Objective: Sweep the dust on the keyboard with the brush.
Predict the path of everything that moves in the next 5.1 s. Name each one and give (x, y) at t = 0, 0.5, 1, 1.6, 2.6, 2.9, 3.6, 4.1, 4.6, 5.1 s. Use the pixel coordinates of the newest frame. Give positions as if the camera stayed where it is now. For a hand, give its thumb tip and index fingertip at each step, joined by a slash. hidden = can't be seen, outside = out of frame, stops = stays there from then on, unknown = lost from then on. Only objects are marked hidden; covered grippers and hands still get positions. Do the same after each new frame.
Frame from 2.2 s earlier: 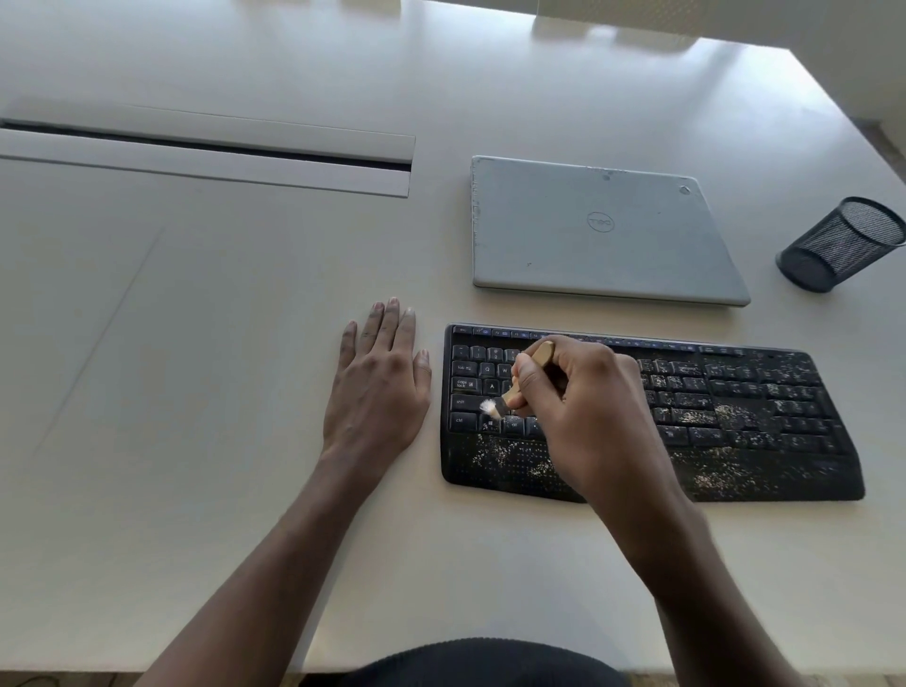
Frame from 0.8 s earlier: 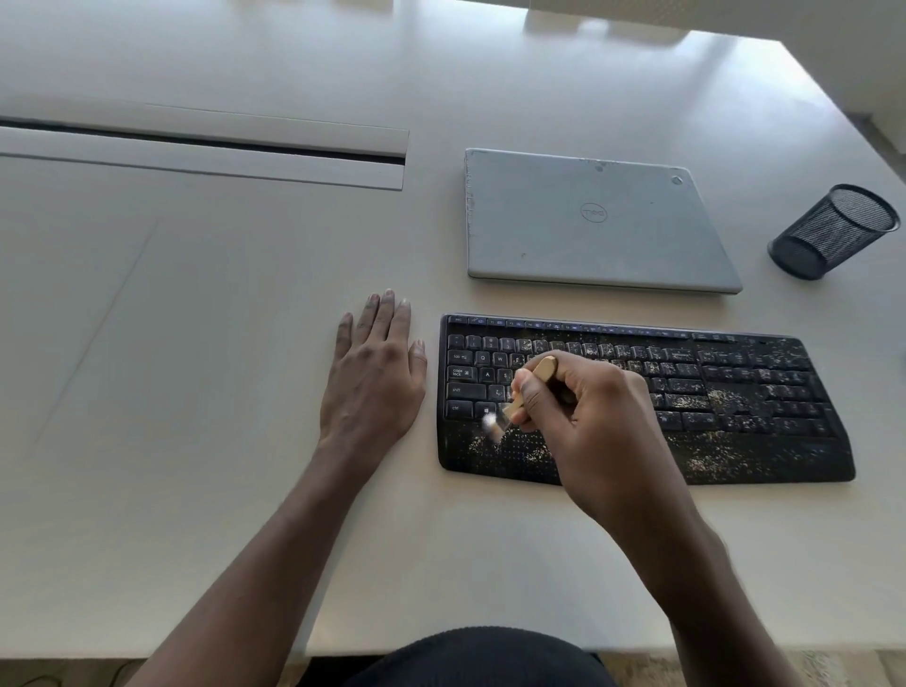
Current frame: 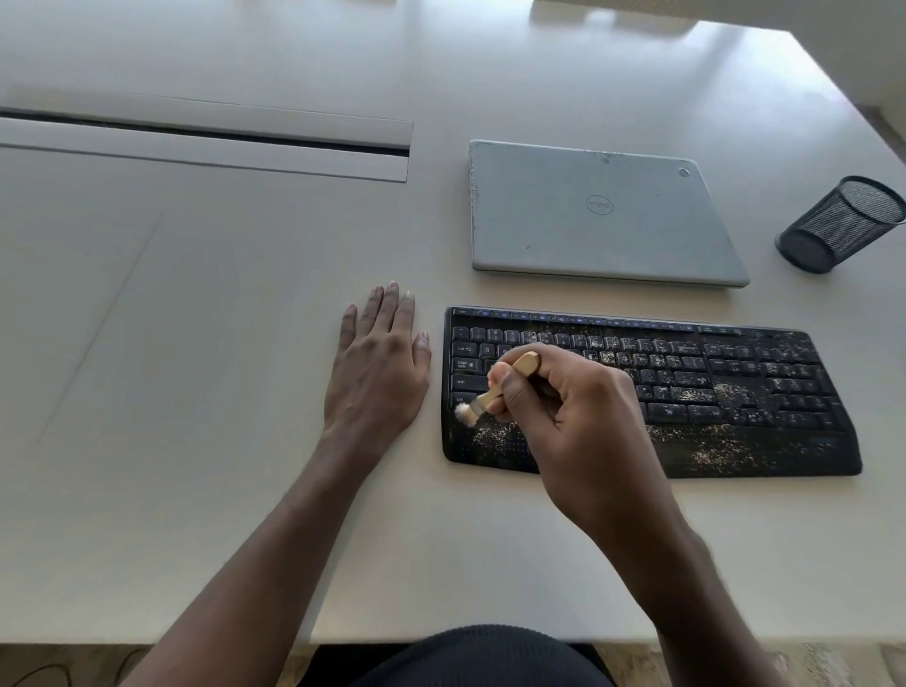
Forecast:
small wooden-handled brush: (495, 391) (508, 400) (505, 425) (496, 445) (542, 399) (575, 407) (533, 431) (548, 436) (469, 404) (476, 411)
right hand: (500, 365)/(494, 392) (518, 365)/(515, 405) (517, 400)/(504, 421) (516, 418)/(505, 437) (565, 368)/(552, 399) (586, 371)/(574, 411) (552, 397)/(542, 425) (561, 404)/(554, 436) (478, 398)/(467, 403) (484, 409)/(471, 404)

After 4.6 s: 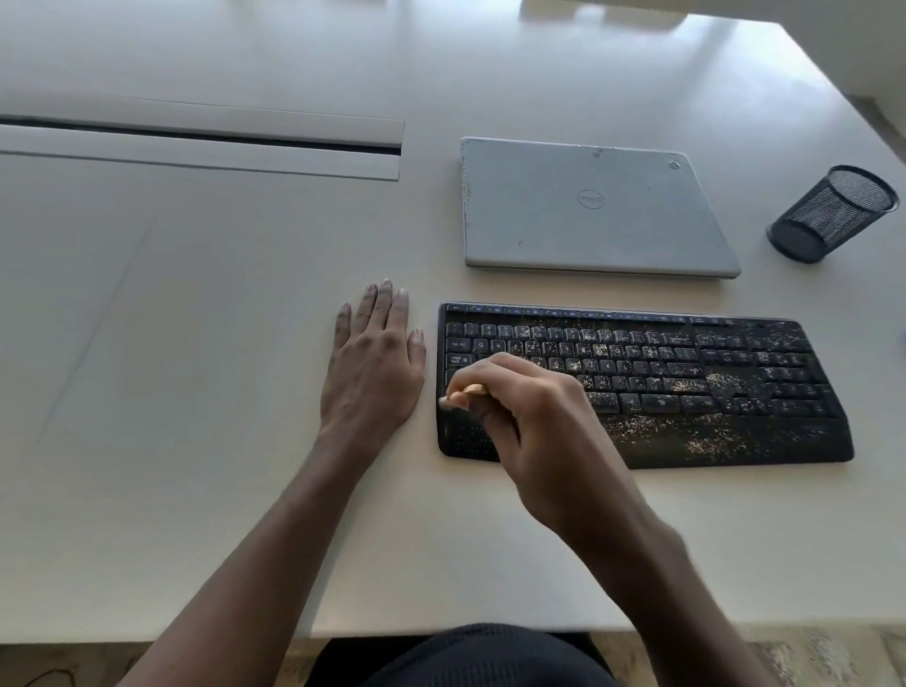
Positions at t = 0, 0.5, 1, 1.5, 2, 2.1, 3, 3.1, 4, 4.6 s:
small wooden-handled brush: (462, 397) (469, 404) (533, 363) (522, 387) (555, 371) (544, 353) (526, 364) (532, 350) (540, 340) (475, 359)
right hand: (471, 391)/(460, 396) (477, 401)/(464, 397) (549, 345)/(537, 356) (532, 360)/(523, 382) (565, 339)/(553, 362) (558, 326)/(546, 345) (535, 330)/(532, 364) (538, 319)/(534, 348) (537, 330)/(523, 336) (482, 345)/(477, 355)

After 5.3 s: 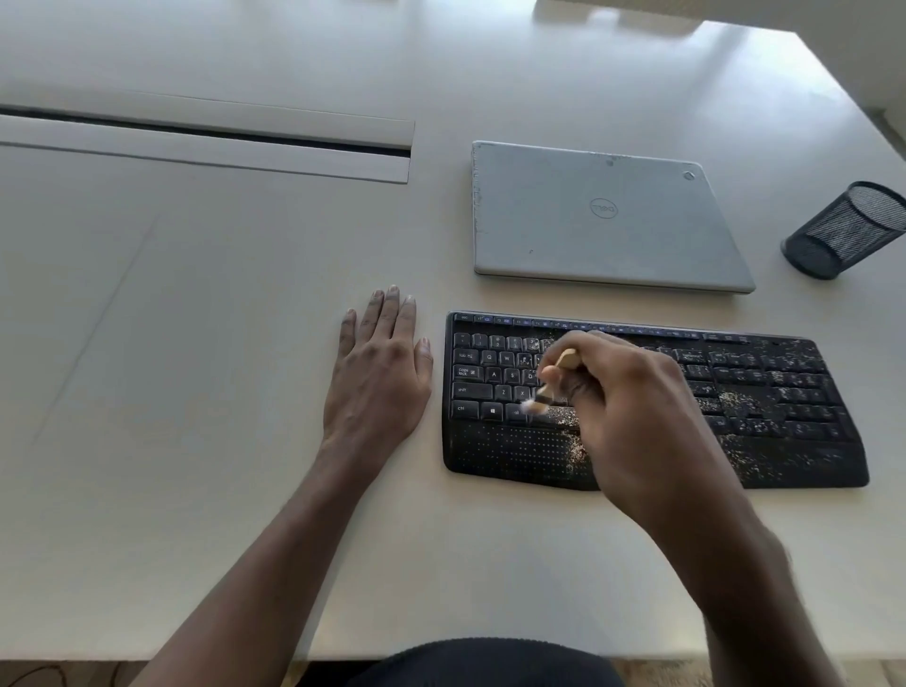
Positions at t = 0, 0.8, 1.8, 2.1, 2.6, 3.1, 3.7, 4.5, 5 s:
small wooden-handled brush: (551, 384) (529, 296) (579, 292) (579, 304) (558, 315) (574, 320) (572, 307) (576, 330) (564, 322)
right hand: (551, 366)/(538, 381) (545, 287)/(526, 286) (586, 272)/(569, 274) (595, 287)/(578, 289) (567, 300)/(554, 306) (588, 271)/(579, 301) (579, 273)/(572, 308) (577, 293)/(576, 331) (572, 285)/(566, 320)

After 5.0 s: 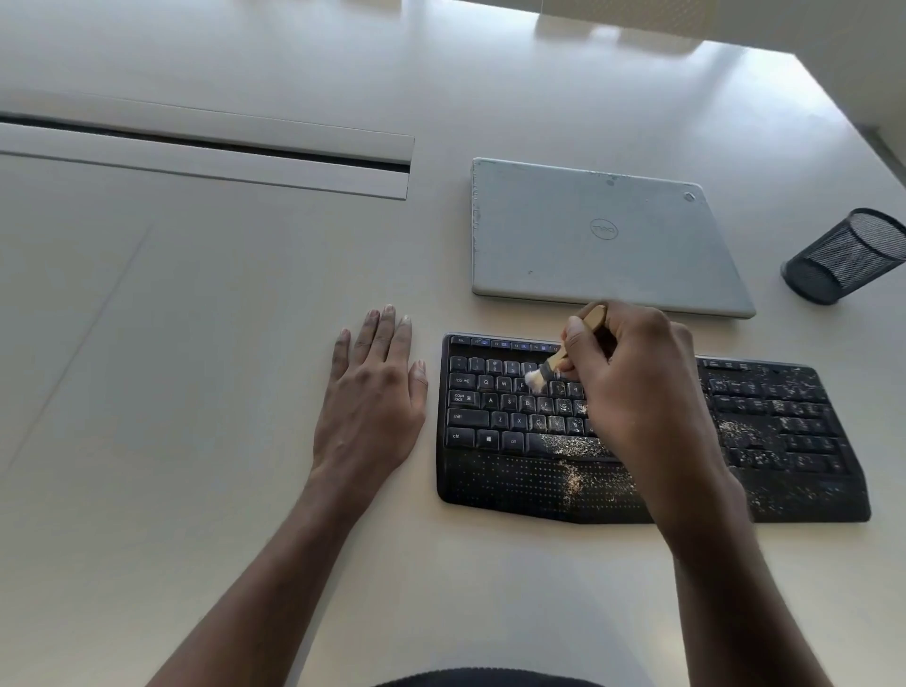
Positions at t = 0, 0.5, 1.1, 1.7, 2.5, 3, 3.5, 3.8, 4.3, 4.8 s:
small wooden-handled brush: (563, 353) (553, 342) (547, 348) (549, 334) (548, 351) (547, 385) (565, 389) (566, 388) (586, 390) (581, 393)
right hand: (572, 316)/(565, 351) (557, 315)/(551, 350) (555, 306)/(551, 344) (554, 305)/(550, 344) (552, 329)/(547, 362) (551, 352)/(553, 391) (573, 342)/(572, 386) (572, 354)/(573, 396) (592, 344)/(588, 386) (588, 349)/(587, 393)

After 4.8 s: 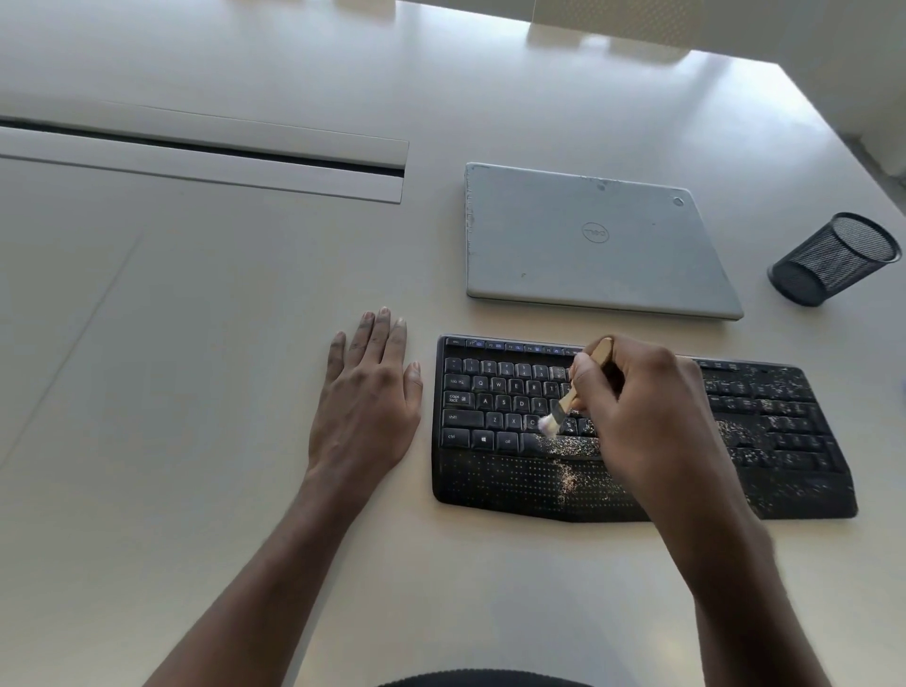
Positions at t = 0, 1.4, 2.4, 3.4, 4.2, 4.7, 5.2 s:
small wooden-handled brush: (575, 392) (570, 414) (539, 388) (573, 414) (555, 425) (613, 423) (616, 410)
right hand: (581, 349)/(581, 392) (574, 373)/(576, 412) (543, 368)/(536, 376) (574, 395)/(558, 401) (565, 411)/(554, 422) (616, 405)/(600, 410) (625, 395)/(609, 391)

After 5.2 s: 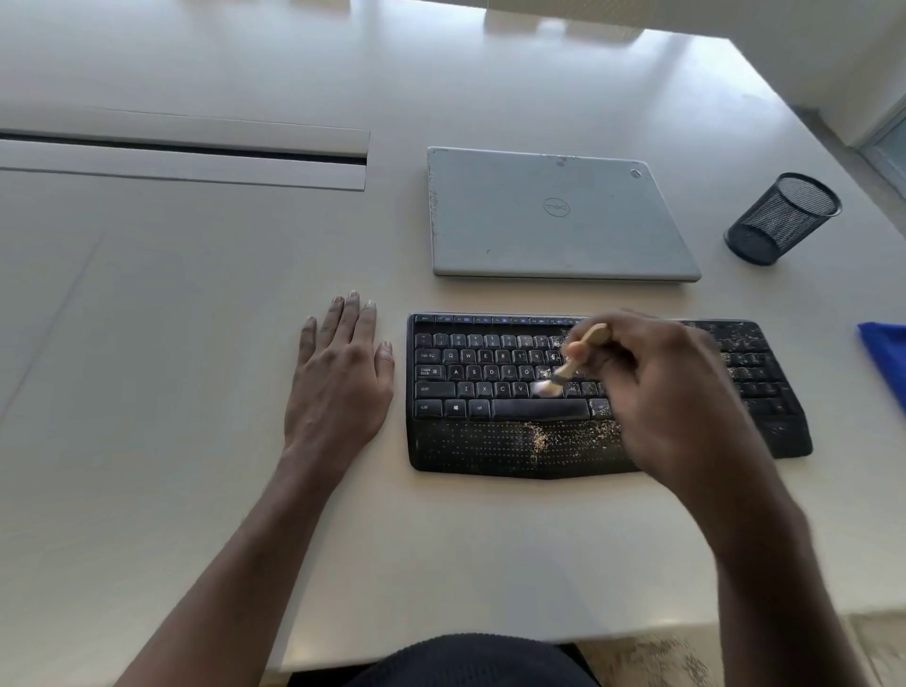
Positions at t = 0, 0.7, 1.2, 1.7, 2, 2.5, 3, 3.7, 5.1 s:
small wooden-handled brush: (572, 363) (511, 405) (517, 417) (581, 426) (601, 442) (585, 455) (577, 416) (624, 427) (537, 379)
right hand: (579, 347)/(565, 345) (528, 381)/(521, 397) (531, 387)/(526, 420) (585, 398)/(575, 424) (614, 415)/(601, 436) (612, 431)/(601, 443) (594, 387)/(581, 415) (655, 399)/(644, 425) (567, 351)/(555, 378)

